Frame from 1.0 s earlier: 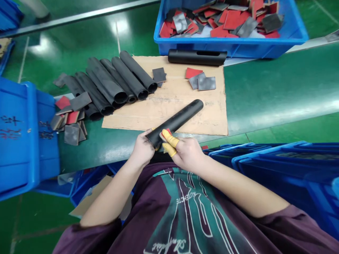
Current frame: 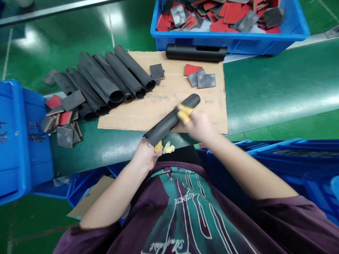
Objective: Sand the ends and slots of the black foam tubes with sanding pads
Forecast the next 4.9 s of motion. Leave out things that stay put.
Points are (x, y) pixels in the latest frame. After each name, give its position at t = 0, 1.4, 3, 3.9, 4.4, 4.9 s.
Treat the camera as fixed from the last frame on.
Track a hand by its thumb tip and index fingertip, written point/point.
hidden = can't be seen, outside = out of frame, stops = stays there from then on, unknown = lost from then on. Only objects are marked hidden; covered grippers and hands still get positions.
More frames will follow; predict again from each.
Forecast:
black slotted foam tube: (173, 119) (173, 122) (166, 127) (170, 127) (170, 122) (172, 125)
red and grey sanding pad: (182, 110) (200, 97) (189, 107) (195, 104) (151, 134) (158, 137)
left hand: (164, 139)/(155, 143) (148, 142)/(156, 133) (145, 144)/(150, 136) (142, 146)/(149, 141) (153, 143)/(148, 143) unknown
right hand: (178, 116)/(174, 110) (197, 98)/(194, 97) (186, 108)/(181, 104) (190, 106)/(185, 102) (158, 139)/(155, 134) (162, 141)/(159, 135)

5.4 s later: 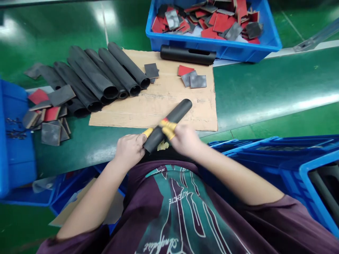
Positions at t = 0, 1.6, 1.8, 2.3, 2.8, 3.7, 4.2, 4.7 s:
black slotted foam tube: (168, 126) (158, 130) (166, 134) (157, 136) (145, 126) (69, 79) (73, 79) (73, 79)
red and grey sanding pad: (165, 123) (212, 96) (225, 113) (209, 104) (191, 113) (182, 107) (182, 107) (195, 93)
left hand: (139, 145)/(145, 143) (130, 148)/(133, 154) (135, 151)/(135, 161) (128, 159)/(131, 146) (118, 153)/(116, 142) (76, 104)/(71, 97) (97, 109)/(77, 96) (164, 103)/(166, 99)
right hand: (167, 126)/(161, 119) (213, 118)/(202, 78) (200, 149)/(194, 96) (178, 121)/(187, 106) (192, 110)/(181, 108) (182, 113)/(180, 103) (179, 115)/(179, 103) (190, 93)/(191, 88)

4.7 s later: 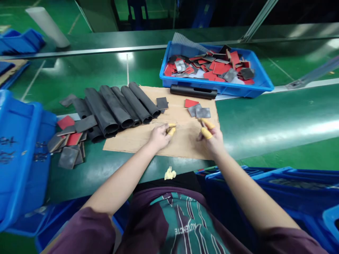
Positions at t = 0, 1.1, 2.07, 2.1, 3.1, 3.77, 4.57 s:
black slotted foam tube: (193, 92) (187, 126) (191, 143) (191, 142) (178, 143) (180, 141) (191, 135)
red and grey sanding pad: (203, 125) (231, 145) (241, 165) (240, 164) (216, 140) (207, 135) (207, 134)
left hand: (174, 130)/(176, 127) (180, 134)/(176, 129) (183, 150)/(185, 134) (183, 151)/(186, 134) (175, 148)/(178, 136) (156, 141)/(162, 135) (168, 143)/(175, 138)
right hand: (199, 126)/(199, 120) (246, 140)/(234, 137) (244, 179)/(242, 143) (240, 178)/(240, 143) (211, 142)/(213, 133) (199, 135)/(209, 125) (202, 136)/(210, 119)

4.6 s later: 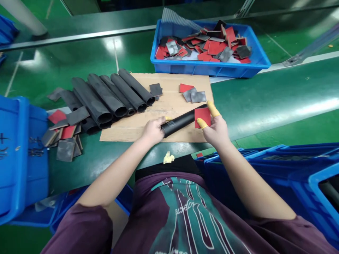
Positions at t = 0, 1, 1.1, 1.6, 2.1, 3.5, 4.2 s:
black slotted foam tube: (185, 119) (196, 137) (199, 139) (183, 141) (162, 130) (158, 134) (159, 133)
red and grey sanding pad: (202, 117) (209, 134) (210, 134) (203, 136) (203, 130) (191, 119) (194, 126)
left hand: (163, 129)/(170, 124) (212, 169)/(200, 142) (218, 176)/(204, 146) (196, 150)/(195, 143) (176, 134)/(176, 124) (181, 133)/(178, 124) (181, 132)/(179, 125)
right hand: (197, 120)/(204, 102) (202, 132)/(202, 119) (204, 132)/(200, 121) (205, 128)/(191, 132) (202, 123)/(203, 117) (183, 116)/(186, 113) (187, 120)/(190, 121)

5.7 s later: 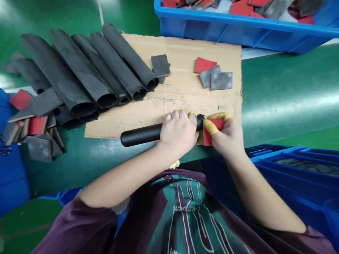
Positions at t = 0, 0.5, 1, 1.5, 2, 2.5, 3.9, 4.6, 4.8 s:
black slotted foam tube: (162, 131) (162, 130) (162, 131) (162, 130) (162, 129) (161, 127) (162, 125) stops
red and grey sanding pad: (213, 131) (212, 132) (213, 133) (214, 133) (214, 131) (213, 127) (210, 126) (208, 121) (209, 119)
left hand: (191, 130)/(189, 121) (191, 129)/(190, 121) (191, 130)/(190, 121) (192, 130)/(190, 121) (192, 131)/(189, 121) (191, 128)/(188, 118) (190, 123)/(188, 111) stops
right hand: (202, 121)/(208, 120) (201, 121)/(208, 122) (200, 122)/(209, 123) (203, 126)/(211, 124) (204, 122)/(212, 119) (203, 120)/(210, 118) (201, 118)/(206, 116) (201, 113)/(205, 113) (200, 112)/(206, 112)

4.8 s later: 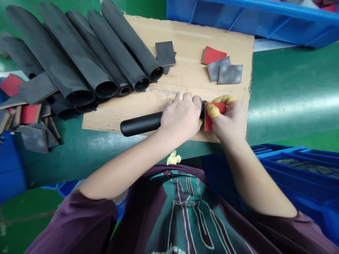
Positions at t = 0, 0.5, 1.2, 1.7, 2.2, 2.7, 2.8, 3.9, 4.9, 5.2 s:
red and grey sanding pad: (215, 115) (216, 113) (217, 121) (218, 123) (218, 122) (220, 121) (222, 122) (219, 117) (218, 118) (216, 116)
right hand: (205, 108)/(212, 107) (207, 105)/(212, 106) (208, 113)/(214, 113) (208, 112)/(215, 113) (209, 111)/(213, 113) (210, 116)/(215, 115) (213, 115)/(218, 113) (207, 109)/(215, 109) stops

